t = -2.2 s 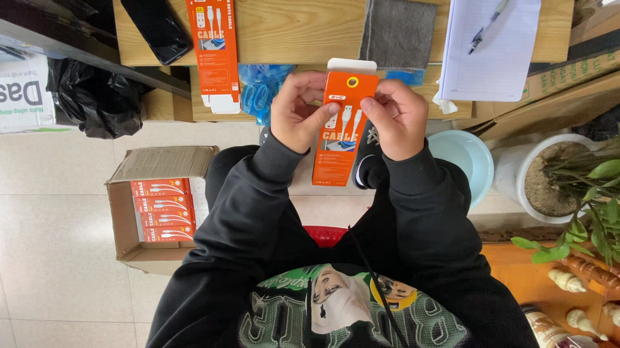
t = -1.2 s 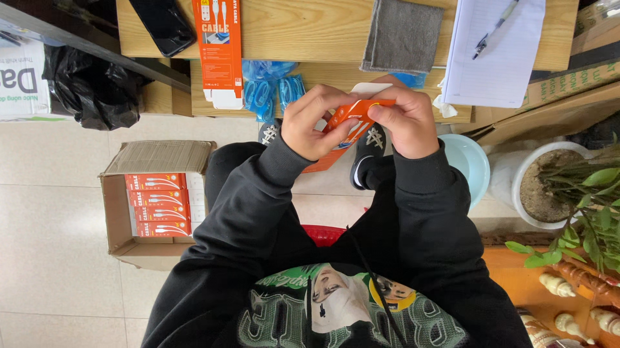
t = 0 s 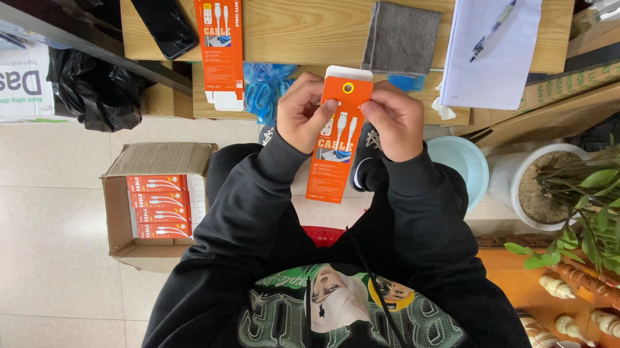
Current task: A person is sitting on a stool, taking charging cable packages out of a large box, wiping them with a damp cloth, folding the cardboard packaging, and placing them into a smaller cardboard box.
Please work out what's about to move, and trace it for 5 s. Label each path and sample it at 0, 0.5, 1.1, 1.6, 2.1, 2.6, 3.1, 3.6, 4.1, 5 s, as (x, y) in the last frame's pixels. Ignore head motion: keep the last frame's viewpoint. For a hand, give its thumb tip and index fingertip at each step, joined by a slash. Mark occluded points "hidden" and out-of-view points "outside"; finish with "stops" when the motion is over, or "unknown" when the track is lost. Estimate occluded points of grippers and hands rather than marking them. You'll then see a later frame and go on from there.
orange cable package box: (338, 137) (340, 138) (340, 136) (341, 133) (339, 143) (335, 145) (342, 129) (335, 133) (339, 116) (333, 119)
left hand: (334, 106)/(336, 98) (339, 108)/(335, 108) (338, 108)/(338, 104) (343, 110)/(338, 106) (340, 116)/(333, 114) (337, 108)/(333, 107) (349, 112)/(340, 113) (344, 107)/(337, 111) (344, 107)/(340, 104) (328, 106)/(330, 73)
right hand: (363, 106)/(358, 107) (361, 104)/(364, 124) (363, 103)/(359, 118) (367, 104)/(360, 113) (358, 116)/(357, 121) (361, 117)/(354, 107) (357, 111)/(357, 115) (357, 111)/(360, 118) (353, 110)/(353, 107) (331, 135)/(356, 87)

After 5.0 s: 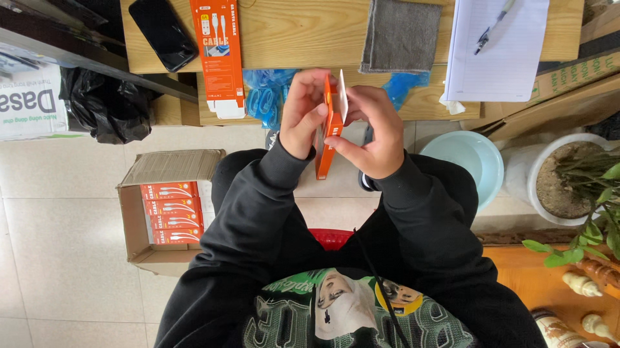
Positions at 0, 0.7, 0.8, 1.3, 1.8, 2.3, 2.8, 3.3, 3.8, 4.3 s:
orange cable package box: (330, 124) (310, 96) (314, 96) (318, 90) (325, 106) (350, 127) (338, 92) (341, 121) (351, 152) (362, 175)
left hand: (325, 111)/(326, 77) (336, 116)/(337, 79) (337, 113)/(334, 77) (335, 113)/(322, 64) (348, 129)/(357, 97) (355, 159)/(360, 123) (343, 124)/(345, 95) (332, 117)/(336, 116) (347, 149)/(346, 147) (360, 159)/(355, 155)
right hand: (328, 140)/(350, 91) (347, 119)/(347, 109) (344, 117)/(345, 110) (360, 125)/(360, 104) (373, 111)/(364, 94) (380, 103)/(374, 106) (373, 96)/(370, 93) (358, 124)/(353, 113) (362, 145)/(357, 145) (367, 142)/(365, 139)

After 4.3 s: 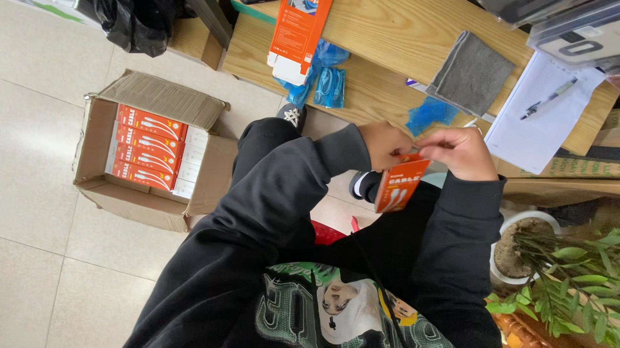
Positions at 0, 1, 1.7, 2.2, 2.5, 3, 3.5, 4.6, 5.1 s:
orange cable package box: (401, 182) (398, 6) (427, 7) (408, 5) (441, 18) stops
cable in blue plastic bag: (330, 87) (330, 87) (383, 98) (410, 82) (421, 99) (385, 81) (373, 68) (395, 94) (414, 59)
gray folded cloth: (471, 74) (471, 74) (471, 74) (471, 74) (471, 74) (471, 74) (493, 88) (468, 101) (415, 94)
left hand: (409, 168)/(404, 161) (369, 24)/(348, 27) (371, 43)/(370, 49) (369, 71)/(353, 63) (392, 60)/(401, 60) (384, 97)/(383, 83) (374, 77)/(384, 60) (389, 98)/(408, 69) (347, 74)/(399, 65)
right hand: (420, 153)/(419, 149) (359, 85)/(355, 83) (379, 98)/(386, 100) (422, 104)/(427, 91) (451, 94)/(471, 61) (475, 79)/(458, 86) (494, 87)/(494, 90) (455, 117)/(452, 85) (387, 127)/(391, 87)

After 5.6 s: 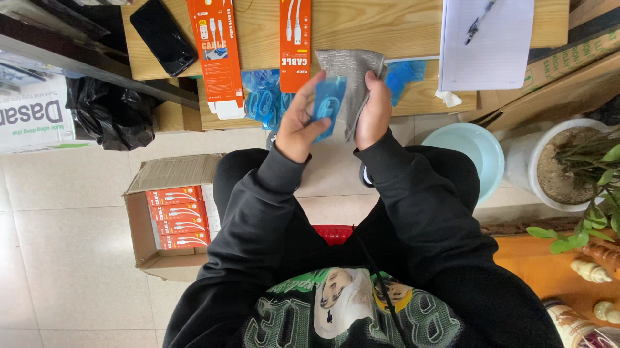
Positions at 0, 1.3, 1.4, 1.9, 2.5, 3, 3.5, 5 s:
cable in blue plastic bag: (327, 107) (319, 141) (325, 132) (279, 78) (327, 137) (298, 99) (313, 138) (295, 62)
gray folded cloth: (353, 87) (320, 90) (324, 91) (285, 131) (307, 89) (317, 88) (288, 95) (287, 111)
left hand: (332, 125)/(324, 79) (319, 119)/(346, 96) (335, 130)/(344, 101) (255, 86)/(272, 56) (304, 118)/(338, 93) (288, 96)/(291, 62) (278, 112)/(321, 85) (257, 99)/(287, 66)
right hand: (373, 82)/(368, 75) (323, 121)/(309, 86) (335, 108)/(319, 79) (294, 164)/(276, 139) (333, 106)/(318, 70) (340, 123)/(329, 85) (317, 128)/(305, 91) (298, 147)/(284, 114)

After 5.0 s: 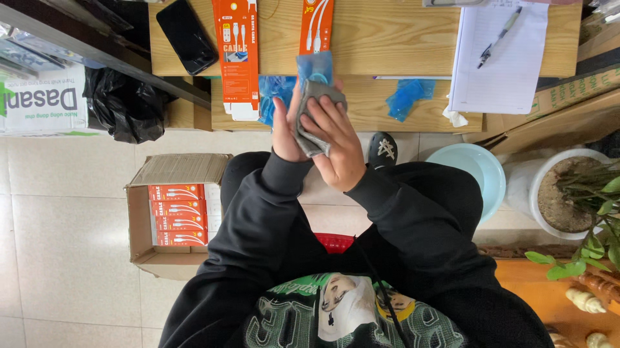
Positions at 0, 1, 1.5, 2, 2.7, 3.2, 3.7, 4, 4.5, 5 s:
cable in blue plastic bag: (315, 72) (319, 97) (328, 138) (342, 119) (330, 81) (353, 133) (322, 100) (317, 90) (327, 69) (341, 127)
gray folded cloth: (320, 116) (358, 99) (339, 95) (368, 98) (330, 108) (362, 91) (349, 122) (338, 124) (336, 108) (361, 96)
left hand: (275, 104)/(307, 74) (314, 105)/(313, 74) (296, 121)/(335, 98) (342, 133)/(337, 97) (281, 120)/(319, 99) (366, 156)/(365, 112) (321, 107)/(311, 76) (301, 98)/(314, 75) (286, 109)/(327, 89) (343, 144)/(347, 105)
right hand: (313, 153)/(302, 120) (353, 146)/(341, 100) (337, 128)/(328, 94) (384, 106)/(384, 90) (326, 140)/(314, 108) (375, 100)/(359, 76) (361, 99)/(346, 97) (346, 127)/(340, 104) (323, 148)/(309, 108) (363, 109)/(350, 78)

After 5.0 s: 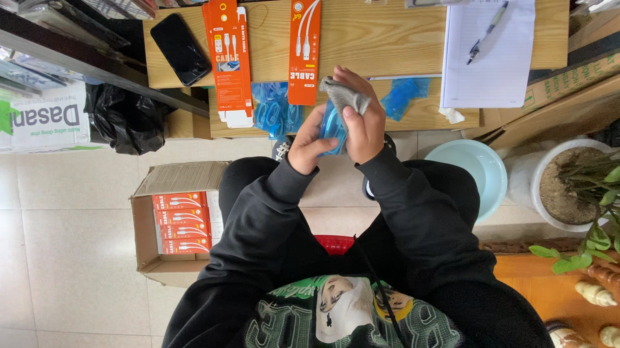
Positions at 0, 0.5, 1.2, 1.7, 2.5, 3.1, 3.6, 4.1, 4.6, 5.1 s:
orange cable package box: (304, 52) (304, 52) (304, 52) (304, 52) (311, 91) (323, 112) (334, 108) (333, 114) (333, 115) (332, 110)
cable in blue plastic bag: (332, 128) (271, 99) (299, 99) (358, 96) (325, 131) (333, 130) (371, 90) (350, 108) (338, 107) hidden
gray folded cloth: (346, 97) (392, 73) (383, 53) stops
left hand: (335, 144)/(337, 106) (276, 100)/(271, 89) (300, 104)/(298, 101) (305, 128)/(299, 80) (308, 102)/(309, 98) (316, 114)/(328, 113) (327, 116)/(325, 120) (330, 119)/(335, 118) (327, 118)/(332, 118) (329, 118)/(328, 112)
right hand: (350, 109)/(336, 80) (421, 63)/(411, 55) (374, 83)/(376, 61) (363, 91)/(370, 89) (329, 129)/(337, 134) (339, 119)/(338, 127) (391, 87)/(397, 89) (348, 110)/(356, 110) (349, 112)/(350, 109) (347, 114)/(346, 103)

